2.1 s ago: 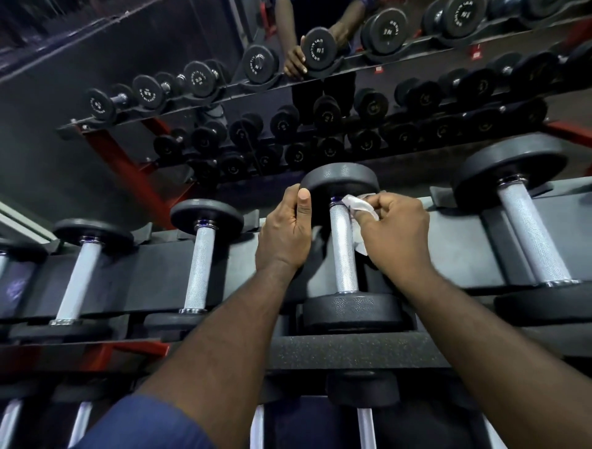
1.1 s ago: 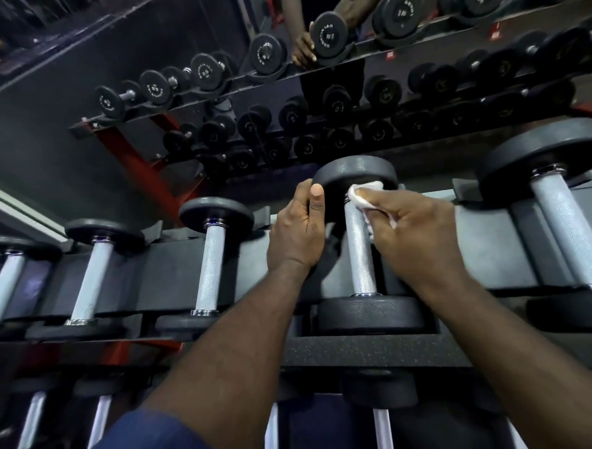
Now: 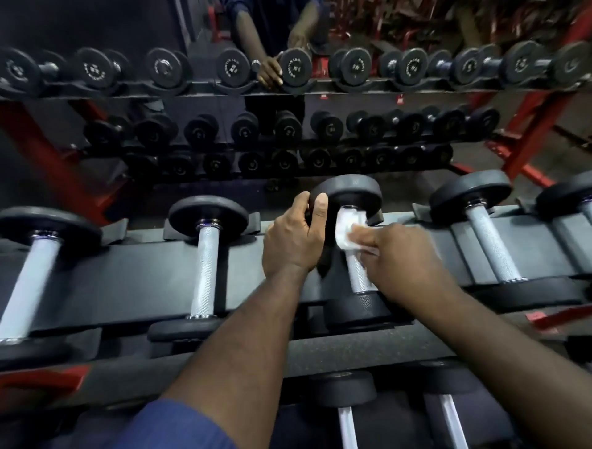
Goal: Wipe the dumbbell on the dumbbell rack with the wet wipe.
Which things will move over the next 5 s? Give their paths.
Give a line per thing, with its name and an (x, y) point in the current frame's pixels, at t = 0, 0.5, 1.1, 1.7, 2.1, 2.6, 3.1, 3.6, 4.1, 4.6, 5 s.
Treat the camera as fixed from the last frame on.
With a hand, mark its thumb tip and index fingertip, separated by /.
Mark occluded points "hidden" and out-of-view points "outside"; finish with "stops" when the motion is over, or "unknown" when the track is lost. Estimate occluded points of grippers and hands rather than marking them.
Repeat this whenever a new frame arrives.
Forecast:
white wet wipe: (350, 231) (365, 241) (379, 280) (372, 245) (352, 251) (355, 233) (360, 232) (361, 249) (357, 236) (341, 221) (341, 240)
right hand: (361, 250)/(350, 240) (360, 230)/(355, 229) (388, 283)/(367, 282) (377, 251)/(359, 247) (374, 261)/(342, 255) (380, 249)/(353, 237) (375, 245)/(355, 238) (374, 256)/(357, 239) (370, 245)/(353, 226) (348, 251)/(350, 252) (362, 270)/(346, 272)

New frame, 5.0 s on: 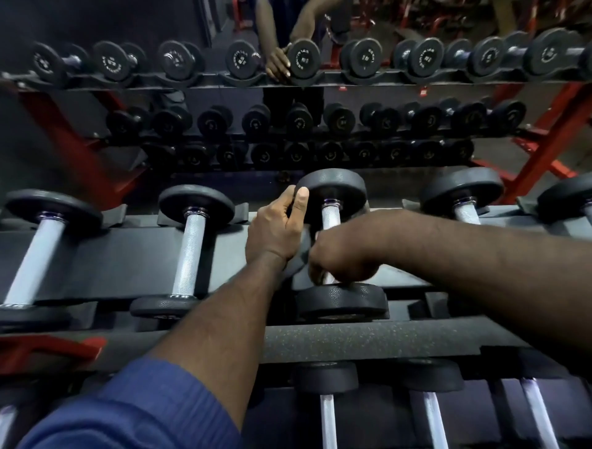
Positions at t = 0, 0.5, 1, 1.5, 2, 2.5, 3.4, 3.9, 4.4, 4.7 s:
white wet wipe: (320, 232) (319, 255) (317, 279) (311, 281) (313, 282) (357, 274) (371, 279) (343, 233) (385, 240) (490, 236)
left hand: (302, 187)/(298, 183) (302, 185)/(295, 181) (302, 185)/(291, 182) (303, 186)/(295, 182) (305, 188)/(295, 184) (305, 187)/(294, 183) (301, 189)/(302, 197) (303, 190)/(299, 185) (338, 199)/(303, 164) (472, 174)/(418, 143)
right hand: (339, 262)/(326, 264) (342, 264)/(319, 275) (334, 274)/(314, 267) (337, 276)/(330, 275) (337, 282)/(317, 277) (388, 281)/(348, 282) (370, 272)/(354, 264) (339, 226)/(329, 220) (394, 230)/(381, 226) (505, 215)/(481, 214)

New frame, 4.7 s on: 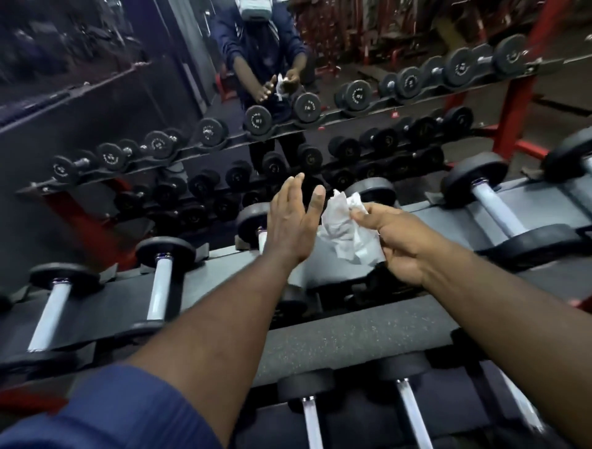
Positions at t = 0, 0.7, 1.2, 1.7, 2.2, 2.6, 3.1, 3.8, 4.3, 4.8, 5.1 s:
white wet wipe: (349, 229) (403, 188) (359, 212) (393, 225) (371, 238) (383, 232) (370, 210) (376, 203) (370, 209) (380, 243) (378, 215)
left hand: (319, 189)/(300, 174) (351, 207)/(335, 196) (345, 209)/(333, 197) (345, 208)/(333, 196) (344, 208)/(330, 197) (346, 208)/(331, 196) (344, 209)/(333, 196) (337, 206)/(333, 196) (340, 206)/(332, 199) stops
right hand: (350, 212)/(341, 215) (409, 188)/(408, 181) (365, 221)/(364, 221) (385, 209)/(382, 210) (378, 222)/(366, 222) (384, 217)/(377, 219) (386, 225)/(363, 221) (361, 231)/(361, 230) (394, 221)/(372, 236) (414, 253)/(391, 260) (392, 231)/(379, 213)

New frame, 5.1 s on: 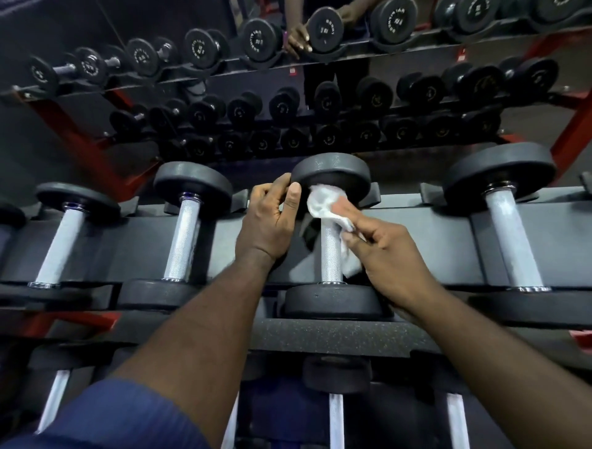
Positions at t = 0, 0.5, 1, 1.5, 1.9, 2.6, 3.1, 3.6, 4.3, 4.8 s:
white wet wipe: (331, 209) (343, 256) (323, 260) (319, 262) (349, 261) (294, 276) (295, 276) (296, 276) (337, 274) (308, 256)
right hand: (343, 236)/(333, 207) (347, 246)/(326, 236) (352, 264)/(325, 258) (352, 279)/(329, 273) (359, 274)/(340, 270) (327, 275)/(322, 287) unknown

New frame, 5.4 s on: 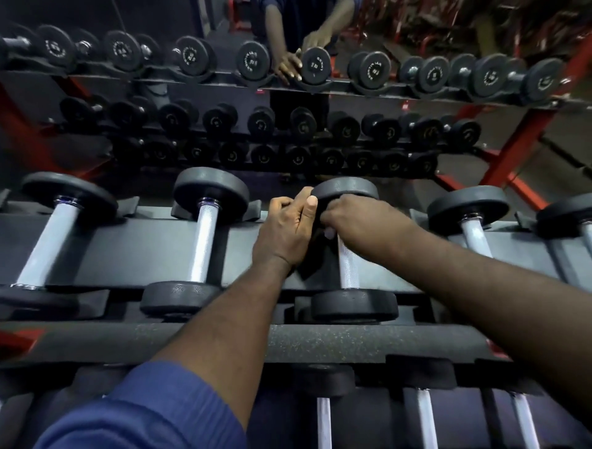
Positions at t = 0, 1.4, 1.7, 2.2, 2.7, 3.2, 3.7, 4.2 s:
white wet wipe: (329, 231) (335, 262) (333, 262) (348, 227) (409, 272) outside (543, 215) (481, 222)
left hand: (311, 199)/(311, 187) (315, 200)/(308, 185) (314, 201)/(306, 187) (314, 201)/(307, 186) (366, 214)/(352, 224) (530, 252)/(511, 275) (471, 221)/(445, 216) (461, 198)/(440, 187)
right hand: (333, 227)/(335, 232) (353, 255)/(337, 250) (357, 256)/(336, 243) (360, 244)/(347, 232) (407, 266)/(405, 254) outside (547, 223)/(537, 211) (498, 241)/(465, 230)

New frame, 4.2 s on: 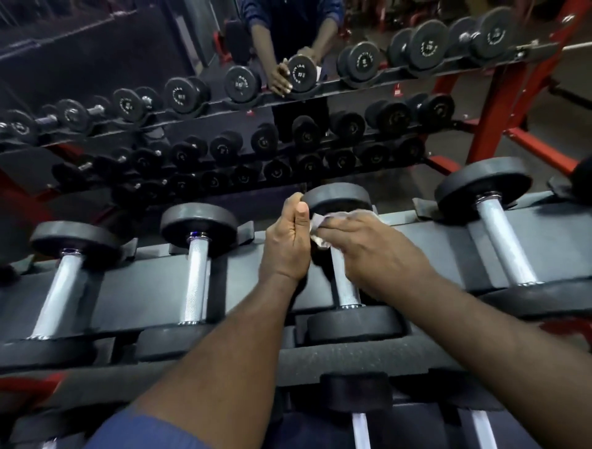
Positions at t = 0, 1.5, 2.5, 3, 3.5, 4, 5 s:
white wet wipe: (328, 226) (335, 259) (333, 229) (324, 250) (318, 243) (350, 295) (390, 292)
right hand: (344, 244)/(317, 237) (345, 234)/(329, 235) (341, 245)/(322, 227) (335, 249)/(312, 249) (325, 234)/(310, 233) (349, 304)/(332, 300) (384, 293)/(377, 290)

